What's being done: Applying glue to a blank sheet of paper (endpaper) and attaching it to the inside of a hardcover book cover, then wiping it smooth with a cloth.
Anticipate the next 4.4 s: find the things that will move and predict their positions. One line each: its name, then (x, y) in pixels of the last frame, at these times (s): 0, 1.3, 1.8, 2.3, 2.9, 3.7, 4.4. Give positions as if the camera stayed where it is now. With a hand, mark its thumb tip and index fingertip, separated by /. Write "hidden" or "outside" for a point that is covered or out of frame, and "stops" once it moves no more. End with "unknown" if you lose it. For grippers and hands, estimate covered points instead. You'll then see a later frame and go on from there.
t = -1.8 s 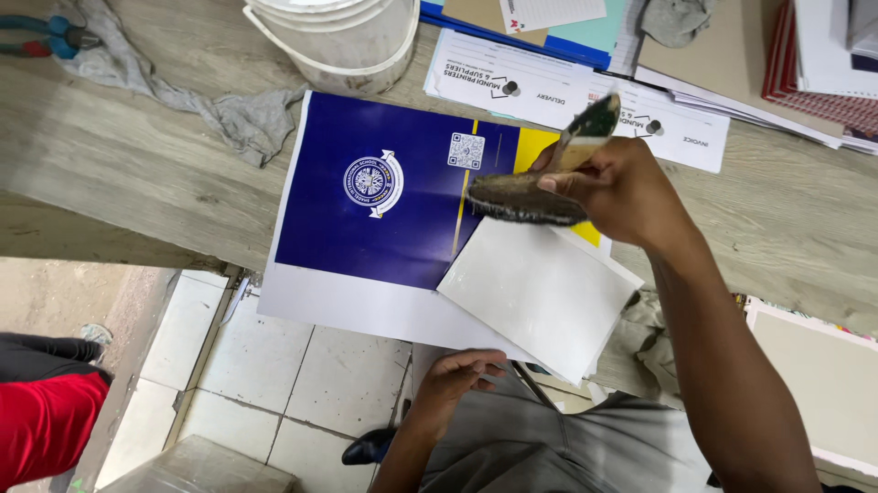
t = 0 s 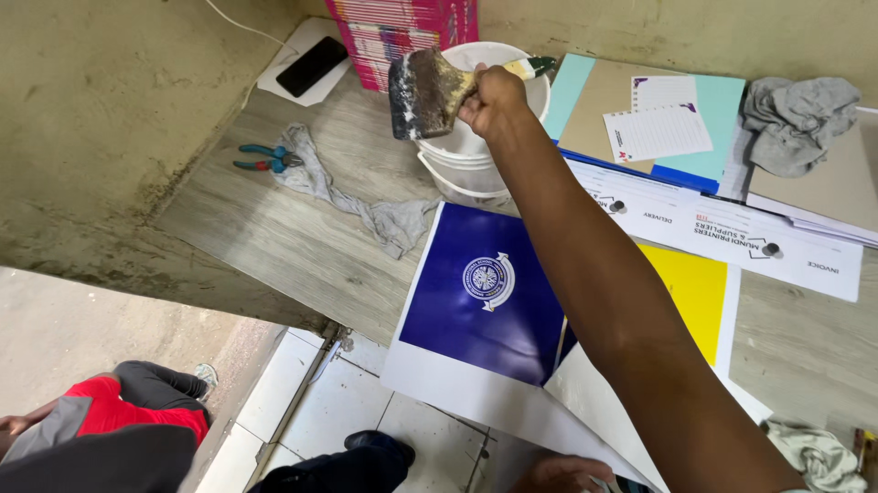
wide glue brush: (456, 88) (441, 77) stops
white endpaper sheet: (604, 404) (604, 404) (604, 404) (604, 404) (622, 390) (630, 390) (621, 385)
right hand: (475, 71)/(470, 58) outside outside outside (736, 428)/(733, 407) (740, 423)/(740, 410) (726, 421)/(726, 405)

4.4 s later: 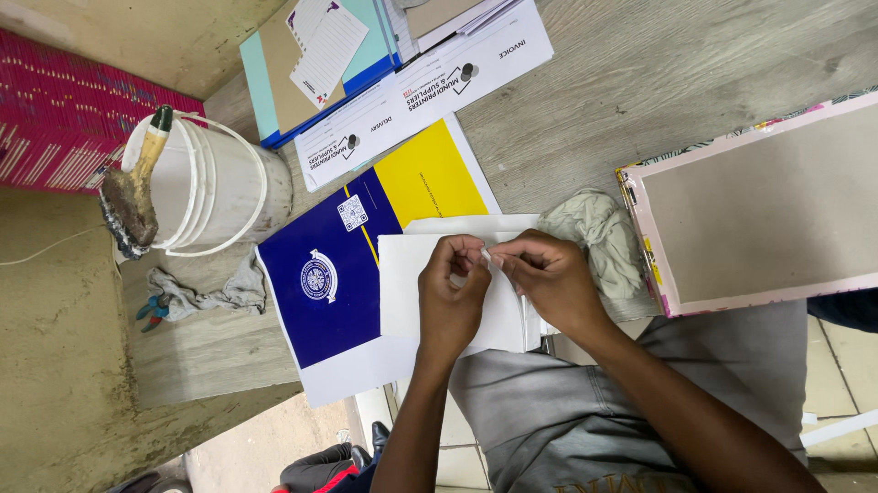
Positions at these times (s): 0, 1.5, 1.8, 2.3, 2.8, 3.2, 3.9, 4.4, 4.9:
white endpaper sheet: (442, 290) (449, 296) (445, 294) (448, 296) (395, 299) (319, 307) (332, 311) (340, 340) (333, 366)
left hand: (485, 270)/(483, 257) (497, 262)/(472, 244) (495, 266)/(469, 244) (462, 279)/(438, 257) (339, 300)/(313, 285) (228, 300)/(208, 281) (250, 319)/(233, 300) (259, 368)/(241, 357) (249, 430)/(230, 428)
right hand: (501, 267)/(492, 255) (500, 260)/(497, 261) (505, 266)/(500, 253) (520, 256)/(517, 244) (514, 302)/(536, 274) (513, 303)/(533, 278) (514, 302)/(532, 278) (515, 295)/(528, 277) (509, 299)/(524, 279)

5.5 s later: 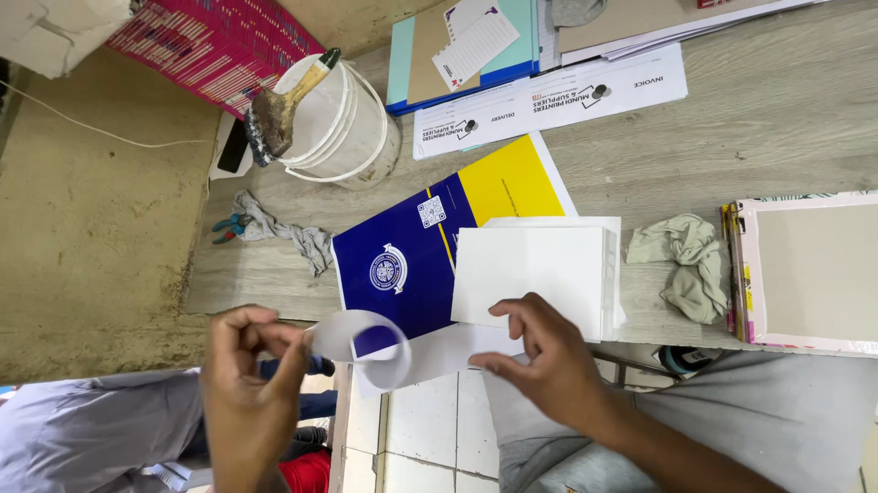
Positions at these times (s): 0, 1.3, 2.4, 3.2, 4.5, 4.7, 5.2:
white endpaper sheet: (398, 353) (564, 282) outside outside outside (872, 325) (865, 333)
hardcover board with patterned edges: (816, 271) (816, 271) (816, 271) outside outside (863, 326) (856, 332)
left hand: (310, 345)/(279, 328) (517, 315)/(481, 284) (725, 226)/(700, 208) (745, 214)/(747, 192) (713, 268)/(725, 272) (703, 270)/(716, 265) (698, 274)/(716, 261)
right hand: (478, 372)/(500, 323) (638, 268)/(676, 277) outside outside outside outside outside

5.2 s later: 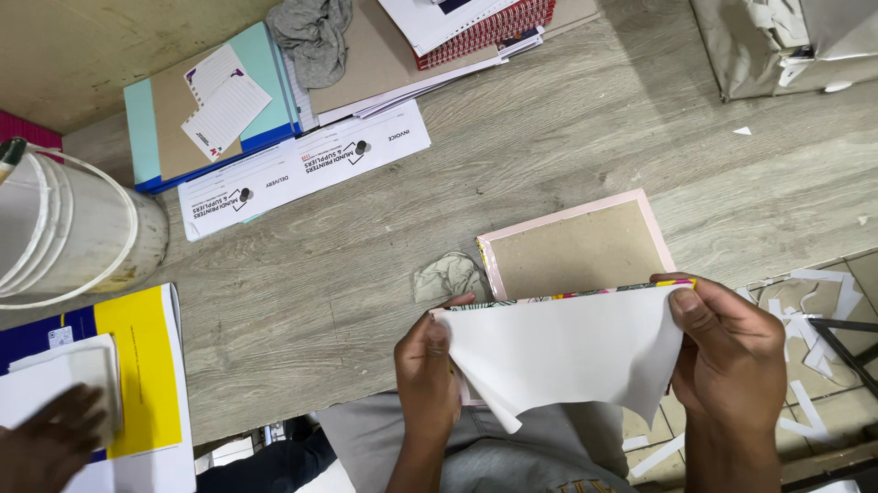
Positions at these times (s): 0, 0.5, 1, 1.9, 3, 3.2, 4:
white endpaper sheet: (562, 353) (591, 302) (579, 264) stops
hardcover board with patterned edges: (562, 348) (591, 299) (579, 264) stops
crumpled pale greenish-beige cloth: (447, 279) (447, 279) (447, 279) (619, 232) (499, 318) (500, 223) (526, 235)
left hand: (454, 329)/(470, 307) (492, 344)/(502, 353) (489, 319)/(495, 323) (623, 358)/(587, 287) (570, 322)/(561, 319) (623, 341)/(614, 301) (617, 346)/(613, 309)
right hand: (683, 301)/(670, 284) (692, 279)/(680, 268) (670, 306)/(667, 319) (623, 253)/(618, 208) (527, 307)/(527, 281) (495, 242)/(489, 215) (535, 263)/(512, 231)

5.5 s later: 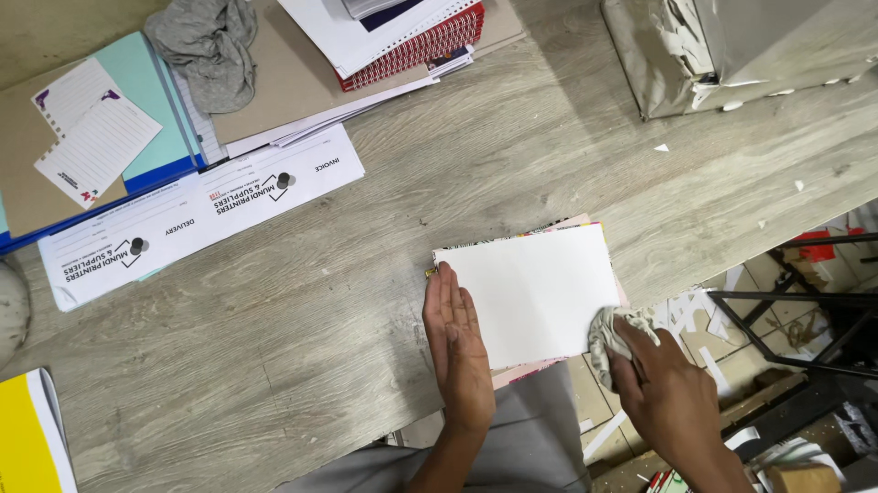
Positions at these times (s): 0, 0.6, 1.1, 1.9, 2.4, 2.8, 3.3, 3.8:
crumpled pale greenish-beige cloth: (617, 340) (598, 258) (658, 389) (521, 252) (460, 265) (462, 373) (583, 328) (596, 333)
left hand: (450, 338)/(435, 283) (489, 295)/(513, 249) (459, 298)/(515, 262) (505, 345)/(508, 367) (578, 407)/(577, 387) (598, 412)/(590, 402) (420, 277)/(460, 270) (414, 256)/(471, 242)
right hand: (616, 362)/(618, 325) (605, 274)/(599, 248) (650, 409)/(650, 372) (526, 280)/(505, 248) (476, 301)/(447, 280) (507, 389)/(461, 402) (585, 342)/(595, 312) (589, 348)/(596, 324)

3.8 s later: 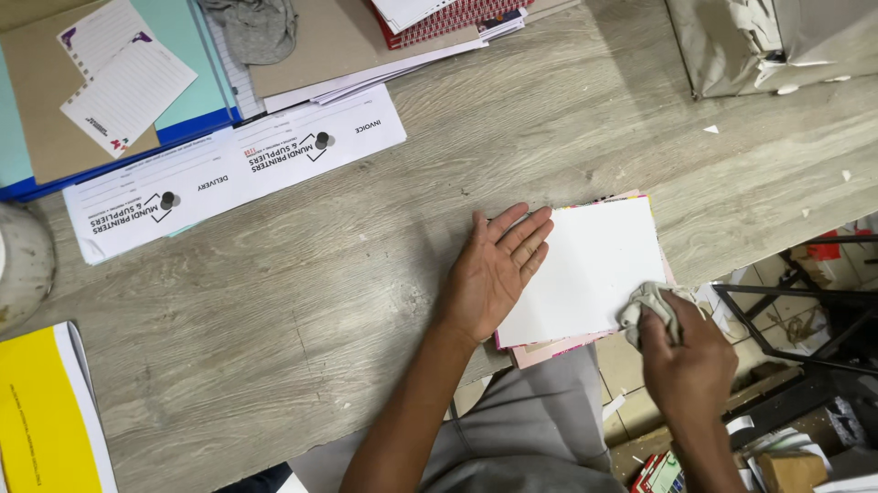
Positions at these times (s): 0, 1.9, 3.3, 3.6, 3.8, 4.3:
crumpled pale greenish-beige cloth: (648, 311) (597, 297) (729, 311) hidden hidden hidden
left hand: (477, 222)/(529, 212) (476, 231)/(525, 212) (597, 367)/(620, 324) (358, 379)/(380, 346) (372, 286)/(358, 262) (398, 302)/(367, 272)
right hand: (640, 326)/(648, 303) (623, 317)/(592, 293) (716, 323)/(709, 313) (584, 404)/(583, 393) unknown

